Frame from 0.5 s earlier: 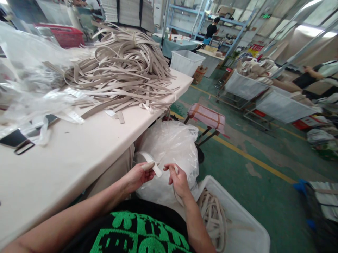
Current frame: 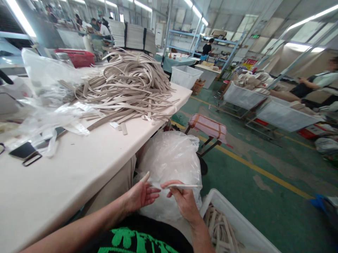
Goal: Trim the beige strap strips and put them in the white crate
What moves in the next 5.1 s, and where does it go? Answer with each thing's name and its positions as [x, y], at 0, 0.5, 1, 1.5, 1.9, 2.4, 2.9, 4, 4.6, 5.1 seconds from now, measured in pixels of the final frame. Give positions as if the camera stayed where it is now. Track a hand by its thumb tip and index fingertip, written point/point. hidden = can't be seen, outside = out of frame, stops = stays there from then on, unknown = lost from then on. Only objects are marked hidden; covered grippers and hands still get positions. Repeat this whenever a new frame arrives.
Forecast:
beige strap strip: [182, 186] outside [190, 226] [196, 227] [167, 209] [166, 194] [181, 215] outside outside outside
left hand: [151, 173]/[157, 185] [159, 161]/[164, 161] [176, 221]/[173, 248] [150, 155]/[155, 153] [171, 183]/[177, 183] [175, 186]/[174, 194] [179, 231]/[169, 242] [162, 192]/[161, 181] [185, 221]/[188, 212] [185, 241]/[199, 237]
right hand: [169, 187]/[162, 188] [217, 226]/[208, 241] [217, 210]/[205, 218] [253, 248]/outside [178, 188]/[171, 195] [190, 190]/[181, 189] [184, 218]/[178, 211] outside outside outside

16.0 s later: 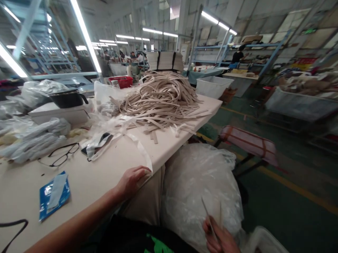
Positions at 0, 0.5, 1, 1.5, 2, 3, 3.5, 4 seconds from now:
bundle of beige straps: [218, 225] [183, 208] [197, 201] [223, 220] [219, 230] [210, 229] [202, 212] [211, 216]
beige strap strip: [208, 214] [172, 189] [179, 189] [199, 205] [196, 211] [192, 213] [193, 208] [198, 209]
translucent white strip: [142, 149] [169, 195] [182, 203] [182, 193] [183, 189] [178, 185] [180, 179] [185, 183]
left hand: [148, 177]/[152, 178] [167, 209]/[168, 212] [183, 216]/[180, 215] [185, 186]/[180, 189] [184, 186]/[183, 190] [188, 195]/[184, 195] [193, 201]/[189, 206] [195, 197]/[190, 201]
right hand: [204, 212]/[199, 224] [175, 188]/[174, 195] [184, 186]/[185, 191] [206, 207]/[204, 209] [206, 216]/[205, 218] [197, 220]/[194, 228] [198, 214]/[196, 223] [202, 213]/[200, 224]

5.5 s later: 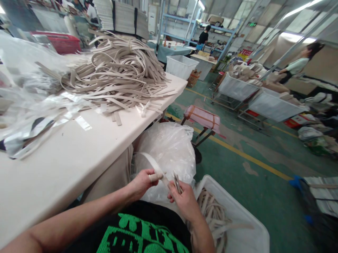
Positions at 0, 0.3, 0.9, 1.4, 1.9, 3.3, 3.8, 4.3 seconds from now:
bundle of beige straps: [178, 186] [187, 195] [172, 177] [213, 224] [178, 178] hidden hidden hidden
beige strap strip: [166, 183] [170, 188] [175, 197] [162, 195] [166, 186] hidden hidden hidden
translucent white strip: hidden hidden hidden hidden hidden hidden [70, 111] [105, 123]
left hand: [165, 176]/[162, 180] [165, 175]/[161, 179] [163, 184]/[162, 191] [141, 144]/[145, 143] [172, 173]/[177, 179] [151, 151]/[153, 142] [91, 126]/[91, 123] [122, 150]/[124, 148]
right hand: [169, 183]/[169, 191] [177, 192]/[177, 201] [161, 179]/[159, 178] [198, 226]/[196, 231] [167, 175]/[165, 180] unknown

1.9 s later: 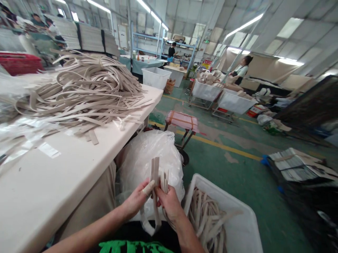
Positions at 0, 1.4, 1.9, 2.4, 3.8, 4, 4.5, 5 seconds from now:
bundle of beige straps: [165, 185] hidden hidden hidden [148, 185] [146, 189] [148, 182] [145, 186]
translucent white strip: hidden hidden [30, 138] [76, 145] [129, 171] [131, 167] [127, 167] [127, 167]
left hand: [157, 181]/[163, 186] [134, 164]/[135, 154] [61, 151]/[60, 147] [101, 170]/[103, 167] [136, 179]/[135, 182] [140, 179]/[140, 179] [134, 170]/[131, 173] [134, 168]/[135, 171]

